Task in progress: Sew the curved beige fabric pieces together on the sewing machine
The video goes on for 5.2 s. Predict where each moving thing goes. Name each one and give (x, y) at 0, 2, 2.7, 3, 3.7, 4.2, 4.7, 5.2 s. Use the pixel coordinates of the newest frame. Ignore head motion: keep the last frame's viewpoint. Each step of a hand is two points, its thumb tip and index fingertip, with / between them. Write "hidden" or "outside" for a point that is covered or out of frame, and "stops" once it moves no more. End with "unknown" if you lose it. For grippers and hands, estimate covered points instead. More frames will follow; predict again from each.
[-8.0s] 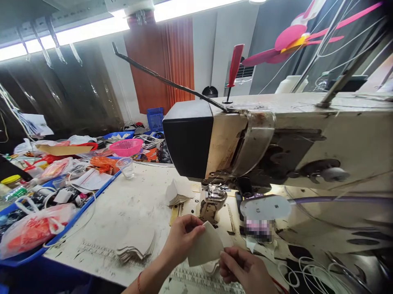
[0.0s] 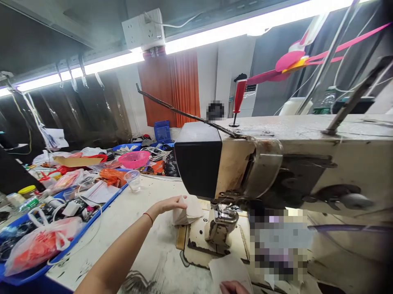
stack of curved beige fabric pieces: hidden (196, 267) outside (228, 289) (208, 272) (196, 262) (192, 275) (185, 269)
stack of notched beige fabric pieces: hidden (228, 279) (197, 247) (219, 250) (208, 264) (224, 288) (228, 290) (230, 288)
stack of cupped beige fabric pieces: (187, 211) (135, 205) stops
left hand: (189, 206)/(189, 200) outside/(203, 260) outside/(202, 277) outside/(221, 258) outside (197, 289)/(195, 239) outside/(199, 249) (189, 281)/(188, 258)

